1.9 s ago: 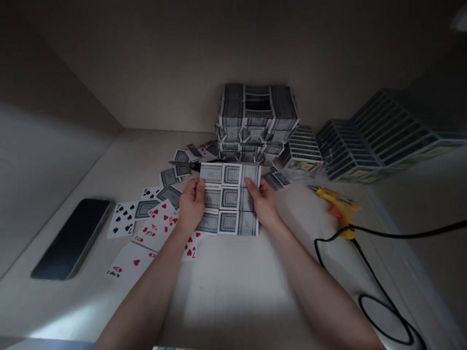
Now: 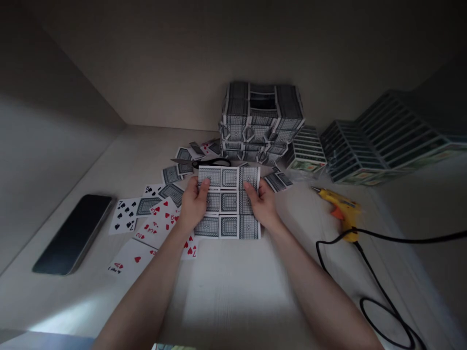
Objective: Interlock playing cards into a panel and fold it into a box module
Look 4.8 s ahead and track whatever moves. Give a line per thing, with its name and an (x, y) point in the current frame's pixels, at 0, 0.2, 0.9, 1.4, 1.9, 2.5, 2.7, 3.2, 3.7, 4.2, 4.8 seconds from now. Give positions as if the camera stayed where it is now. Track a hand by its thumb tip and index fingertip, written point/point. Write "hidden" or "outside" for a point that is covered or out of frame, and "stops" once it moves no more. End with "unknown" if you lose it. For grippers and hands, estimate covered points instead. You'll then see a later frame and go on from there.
folded playing-card strip: (211, 201) (211, 201) (212, 202) (212, 202) (213, 202) (214, 201) (214, 202) (214, 203) (213, 202) (215, 200) (205, 191)
playing-card panel with three tabs: (242, 202) (242, 202) (243, 203) (244, 202) (245, 202) (245, 202) (246, 202) (246, 203) (245, 201) (247, 199) (240, 187)
left hand: (207, 181)/(208, 182) (207, 181)/(208, 182) (208, 182)/(207, 180) (209, 181)/(208, 181) (211, 183)/(210, 180) (211, 184)/(210, 179) (211, 185)/(210, 179) (211, 185)/(210, 182) (209, 185)/(208, 180) (218, 189)/(211, 181) (218, 190)/(204, 176)
right hand: (246, 184)/(244, 179) (246, 183)/(244, 180) (247, 183)/(244, 180) (247, 183)/(245, 180) (247, 184)/(247, 181) (248, 183)/(248, 181) (248, 183)/(248, 182) (249, 184)/(248, 181) (234, 199)/(245, 178) (237, 196)/(248, 179) (238, 194)/(240, 181)

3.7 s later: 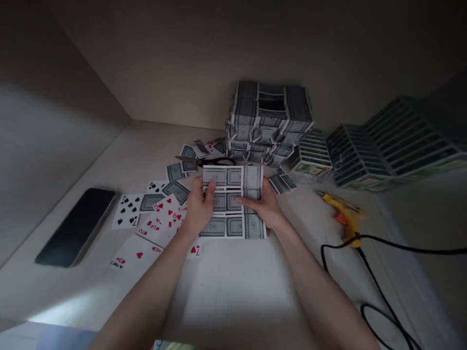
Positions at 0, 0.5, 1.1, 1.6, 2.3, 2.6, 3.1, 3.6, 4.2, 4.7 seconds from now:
folded playing-card strip: (217, 201) (219, 199) (210, 190) (201, 182) (202, 182) (210, 192) (218, 202) (219, 202) (222, 204) (218, 208)
playing-card panel with three tabs: (250, 201) (251, 199) (245, 187) (235, 172) (234, 173) (245, 192) (249, 204) (250, 205) (250, 205) (246, 210)
left hand: (214, 183)/(213, 179) (222, 188)/(216, 179) (223, 189)/(209, 175) (210, 181)/(194, 170) (209, 180)/(193, 169) (222, 190)/(209, 175) (213, 182)/(214, 193) (214, 185)/(217, 191) (217, 186)/(221, 188) (217, 184)/(217, 188)
right hand: (239, 199)/(250, 178) (241, 196)/(252, 179) (243, 194)/(244, 181) (233, 212)/(231, 206) (230, 208)/(229, 213) (255, 186)/(250, 177) (251, 185)/(247, 180) (250, 185)/(247, 180) (249, 187)/(246, 179) (249, 185)/(241, 185)

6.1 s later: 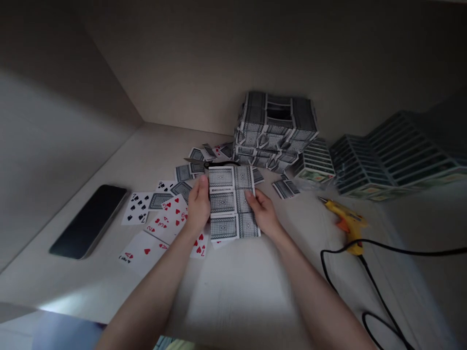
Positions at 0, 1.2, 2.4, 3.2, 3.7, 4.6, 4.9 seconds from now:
folded playing-card strip: (222, 202) (228, 211) (226, 212) (230, 217) (227, 225) (228, 212) (222, 199)
playing-card panel with three tabs: (245, 201) (249, 210) (249, 212) (255, 217) (252, 222) (254, 213) (245, 196)
left hand: (207, 178)/(216, 186) (225, 185)/(222, 195) (223, 186)/(223, 193) (233, 188)/(232, 190) (236, 193)/(230, 189) (236, 196)/(232, 188) (225, 185)/(221, 178)
right hand: (247, 193)/(241, 196) (252, 191)/(246, 193) (250, 191)/(244, 189) (251, 191)/(245, 189) (244, 198)/(242, 202) (253, 190)/(247, 189) (245, 194)/(241, 194)

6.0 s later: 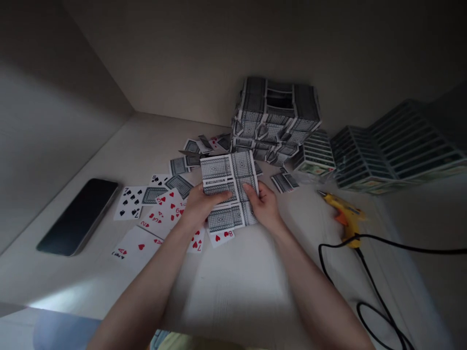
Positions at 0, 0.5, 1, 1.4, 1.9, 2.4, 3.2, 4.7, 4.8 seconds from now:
folded playing-card strip: (220, 192) (224, 202) (225, 202) (219, 212) (221, 212) (221, 215) (225, 223) (221, 198) (220, 198)
playing-card panel with three tabs: (246, 188) (249, 199) (250, 200) (245, 204) (245, 205) (247, 208) (252, 220) (250, 195) (250, 195)
left hand: (231, 191)/(225, 182) (227, 184)/(222, 176) (221, 182)/(218, 183) (223, 184)/(212, 175) (222, 183)/(216, 174) (225, 186)/(219, 178) (234, 192)/(231, 184) (232, 192)/(221, 177) (232, 192)/(221, 177)
right hand: (245, 187)/(242, 188) (249, 183)/(242, 185) (251, 184)/(246, 188) (242, 190)/(240, 198) (244, 188)/(243, 199) (243, 188)/(239, 188) (241, 192)/(239, 193) (244, 193)/(243, 190) (244, 193)/(243, 189)

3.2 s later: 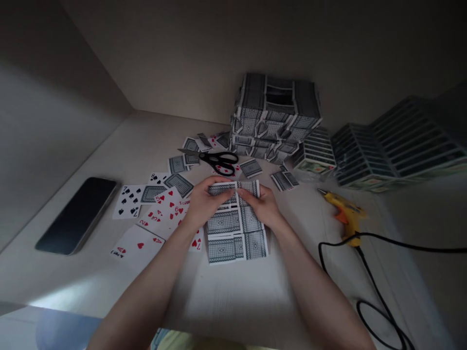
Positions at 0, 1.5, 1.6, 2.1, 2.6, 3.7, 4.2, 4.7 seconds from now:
folded playing-card strip: (224, 222) (220, 197) (220, 197) (220, 198) (221, 217) (208, 212) (210, 214) (210, 209)
playing-card panel with three tabs: (252, 219) (249, 194) (249, 194) (250, 195) (251, 216) (248, 212) (249, 208) (250, 208)
left hand: (233, 190)/(231, 183) (231, 191)/(221, 175) (231, 191)/(221, 175) (227, 185)/(220, 175) (233, 190)/(226, 183) (222, 183)/(212, 178) (216, 178)/(219, 175) (204, 173)/(213, 164)
right hand: (241, 191)/(239, 191) (243, 191)/(242, 188) (243, 191)/(242, 187) (244, 192)/(242, 189) (243, 190)/(241, 188) (250, 185)/(248, 184) (254, 180)/(250, 178) (255, 180)/(251, 178)

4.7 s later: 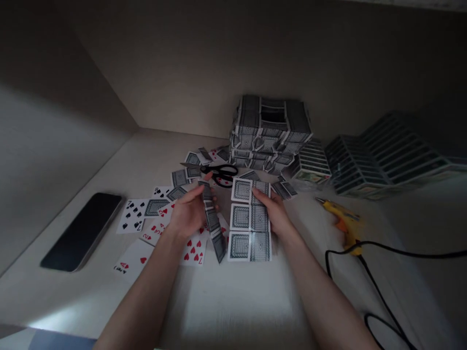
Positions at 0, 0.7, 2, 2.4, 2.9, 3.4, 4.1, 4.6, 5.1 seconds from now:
folded playing-card strip: (212, 221) (201, 194) (232, 203) (232, 204) (230, 193) (231, 194) (205, 211) (213, 213) (213, 217)
playing-card panel with three tabs: (250, 219) (244, 220) (245, 233) (245, 233) (245, 233) (245, 233) (243, 227) (244, 230) (252, 226)
left hand: (206, 186)/(214, 177) (186, 178)/(179, 173) (225, 201)/(216, 189) (226, 199)/(215, 190) (222, 190)/(210, 182) (225, 191)/(210, 187) (206, 187)/(200, 176) (210, 188)/(206, 175) (212, 187)/(211, 175)
right hand: (254, 191)/(251, 189) (249, 195)/(255, 181) (241, 206)/(241, 207) (240, 203)/(244, 210) (242, 199)/(239, 206) (240, 200)/(238, 206) (235, 205)/(249, 186) (242, 202)/(254, 183) (264, 185)/(261, 191)

